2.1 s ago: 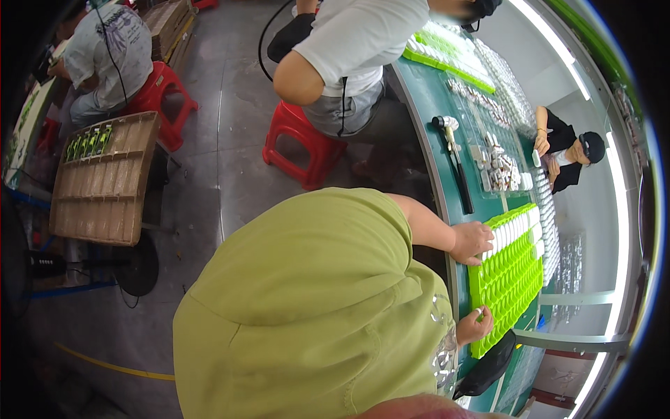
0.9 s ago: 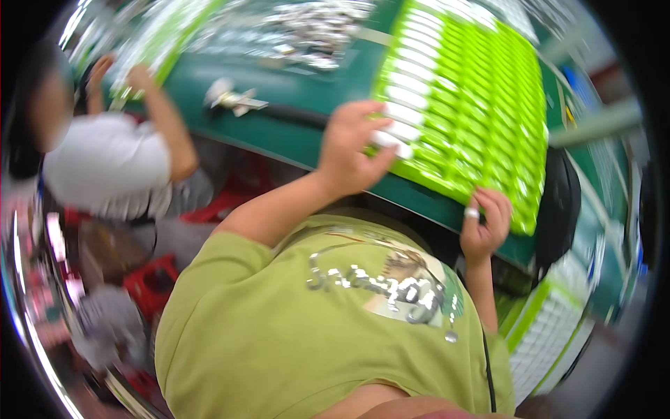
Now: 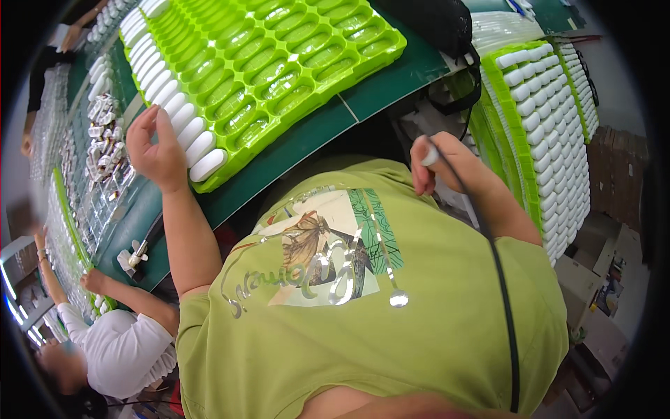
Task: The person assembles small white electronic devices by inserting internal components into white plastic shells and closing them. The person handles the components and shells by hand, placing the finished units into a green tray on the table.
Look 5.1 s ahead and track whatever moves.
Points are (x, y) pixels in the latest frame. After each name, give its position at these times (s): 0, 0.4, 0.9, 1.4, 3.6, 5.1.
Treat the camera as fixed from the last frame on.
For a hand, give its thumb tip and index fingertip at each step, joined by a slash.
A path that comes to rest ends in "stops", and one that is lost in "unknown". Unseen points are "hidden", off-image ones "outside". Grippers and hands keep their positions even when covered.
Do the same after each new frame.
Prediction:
white earbud case shell: hidden hidden hidden hidden (195, 79) (185, 104)
white earbud case lid: hidden hidden hidden hidden (210, 75) (248, 123)
left hand: (159, 112)/(156, 105) (158, 109)/(153, 106) (137, 124)/(129, 124) (130, 104)/(122, 104) (207, 99)/(199, 81) (194, 93)/(186, 90)

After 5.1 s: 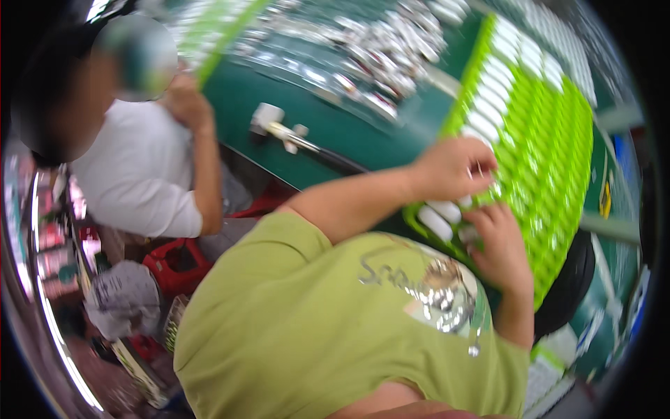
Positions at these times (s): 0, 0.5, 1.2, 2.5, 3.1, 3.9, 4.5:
white earbud case shell: (476, 171) hidden hidden (487, 134) (483, 166) (484, 185) (484, 188)
white earbud case lid: (469, 235) (472, 225) (466, 223) (462, 224) (497, 189) (503, 201) (505, 202)
left hand: (489, 183)/(489, 170) (488, 199)/(487, 185) (481, 192)/(482, 180) (473, 137)/(485, 139) (474, 146)/(491, 160) (478, 176)/(493, 176) (483, 184)/(491, 179)
right hand: (475, 246)/(469, 217) (480, 231)/(480, 221) (474, 240)/(473, 231) (480, 226)/(480, 225) (493, 199)/(497, 175) (512, 205)/(500, 186) (509, 206)/(499, 184)

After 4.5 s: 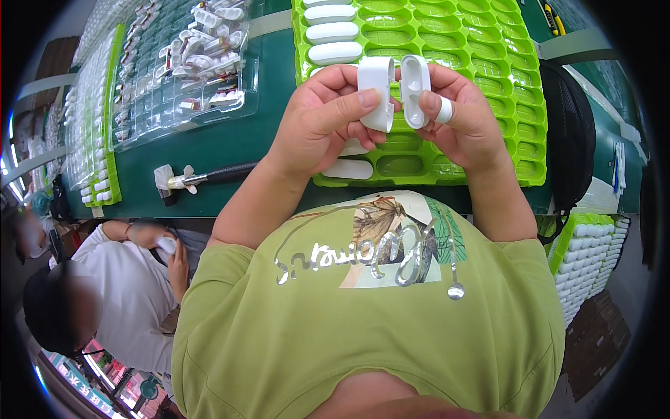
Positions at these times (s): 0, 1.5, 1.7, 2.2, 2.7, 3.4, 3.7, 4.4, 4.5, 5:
white earbud case shell: (375, 93) (381, 100) (385, 92) (384, 98) (387, 94) (371, 84) (367, 84) (380, 147) (378, 147) (376, 180)
white earbud case lid: (415, 91) (413, 102) (414, 94) (404, 87) (398, 83) (390, 78) (387, 79) (406, 159) (404, 158) (397, 197)
white insert with battery and circuit board: hidden hidden hidden hidden hidden (420, 15) (454, 52) (422, 99) (418, 97) (426, 138)
white insert with battery and circuit board: hidden hidden hidden hidden hidden (394, 9) (428, 43) (446, 52) stops
left hand: (365, 92)/(382, 76) (375, 105)/(383, 93) (371, 96)/(369, 62) (399, 124)/(391, 75) (396, 112)/(385, 71) (386, 108)/(374, 62) (375, 109)/(369, 65) (376, 198)/(404, 85) (372, 196)/(402, 91) (353, 227)/(408, 145)
right hand: (419, 94)/(397, 76) (426, 102)/(399, 93) (419, 95)/(397, 84) (434, 56)/(430, 43) (235, 62)/(241, 51) (428, 28)/(410, 8) (451, 55)/(445, 41) (430, 113)/(418, 80) (425, 126)/(411, 80) (446, 187)/(404, 91)

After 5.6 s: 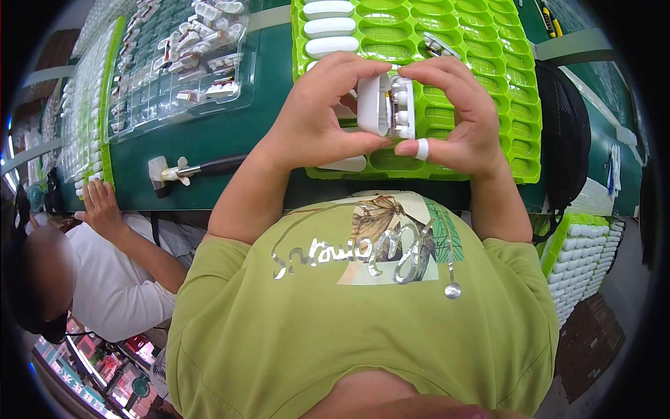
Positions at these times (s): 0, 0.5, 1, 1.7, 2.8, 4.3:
white earbud case shell: (372, 104) (382, 109) (388, 117) (389, 115) stops
white earbud case lid: (405, 143) (414, 110) (419, 117) (420, 116) (424, 116) (426, 113)
left hand: (382, 136)/(389, 69) (389, 147)/(390, 76) (391, 150)/(396, 84) (392, 150)/(395, 82) (394, 149)/(399, 80) (400, 147)/(400, 80)
right hand: (401, 144)/(407, 72) (400, 142)/(405, 79) (404, 157)/(407, 85) (413, 149)/(410, 83) stops

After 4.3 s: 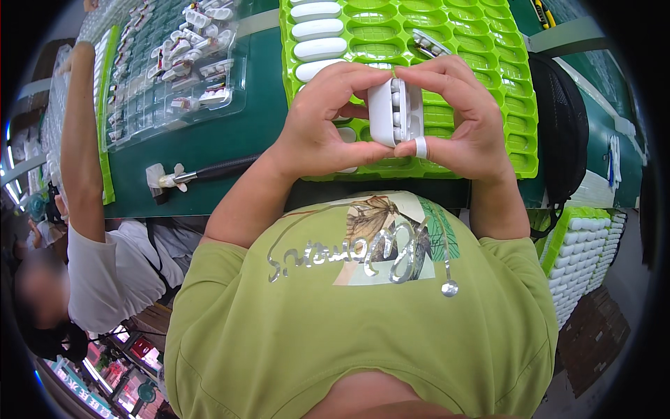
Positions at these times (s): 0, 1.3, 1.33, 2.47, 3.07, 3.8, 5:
white earbud case shell: (382, 112) (383, 114) (383, 113) (381, 110) (395, 108) outside (384, 102)
white earbud case lid: (416, 111) (413, 113) (413, 113) (408, 110) hidden hidden (384, 55)
white insert with battery and circuit board: (399, 110) (398, 112) (398, 112) hidden hidden hidden (383, 74)
left hand: (391, 146)/(388, 79) (392, 153)/(385, 82) (393, 152)/(386, 82) (394, 154)/(382, 72) (360, 15)/(345, 51) outside (370, 89)/(336, 25)
right hand: (403, 143)/(400, 81) (403, 144)/(397, 80) (403, 143)/(397, 80) (400, 135)/(389, 83) (386, 87)/(405, 58) unknown

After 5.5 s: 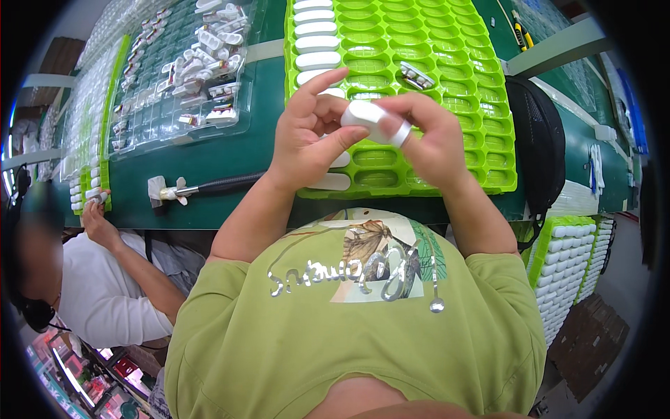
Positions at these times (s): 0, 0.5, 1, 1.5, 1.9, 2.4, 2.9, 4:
white earbud case shell: (371, 119) (337, 36) outside outside outside outside outside hidden
white earbud case lid: (381, 117) (359, 38) hidden hidden hidden hidden hidden hidden
white insert with battery and circuit board: (417, 76) (417, 76) (417, 76) (415, 81) (363, 129) (334, 132) (345, 125) (370, 80)
left hand: (364, 138)/(344, 72) (346, 107)/(314, 66) (342, 112)/(334, 84) (342, 100)/(339, 86) (361, 101)/(362, 89) (356, 104)/(341, 95) (375, 105)/(353, 90) outside
right hand: (389, 106)/(380, 99) (361, 52)/(359, 35) outside (419, 81)/(424, 70) (391, 99)/(381, 85) (360, 140)/(358, 85) (373, 139)/(359, 84) (372, 132)/(378, 79)

